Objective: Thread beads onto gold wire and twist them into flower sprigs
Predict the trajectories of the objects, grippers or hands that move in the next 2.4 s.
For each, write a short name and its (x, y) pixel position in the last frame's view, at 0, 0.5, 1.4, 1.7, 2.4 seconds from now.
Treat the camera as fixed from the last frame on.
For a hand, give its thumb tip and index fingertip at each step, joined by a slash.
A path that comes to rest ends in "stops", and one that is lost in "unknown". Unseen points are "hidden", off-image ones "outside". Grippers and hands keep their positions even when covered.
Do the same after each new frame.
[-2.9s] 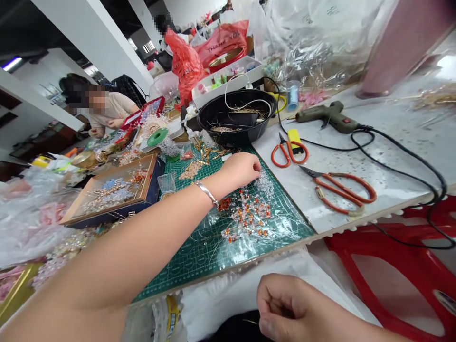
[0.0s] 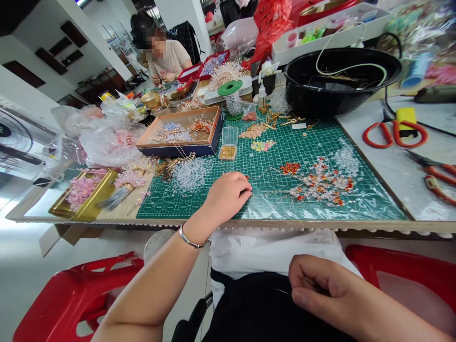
thin gold wire with beads: (283, 292) (299, 255) (300, 260) (296, 267) (292, 259)
left hand: (249, 190)/(252, 194) (289, 252)/(285, 248) (296, 260)/(286, 249) (292, 262)/(295, 259) (234, 193)/(240, 195)
right hand: (291, 295)/(305, 304) (302, 261)/(327, 286) (305, 267)/(328, 293) (296, 267)/(317, 293) (298, 266)/(303, 279)

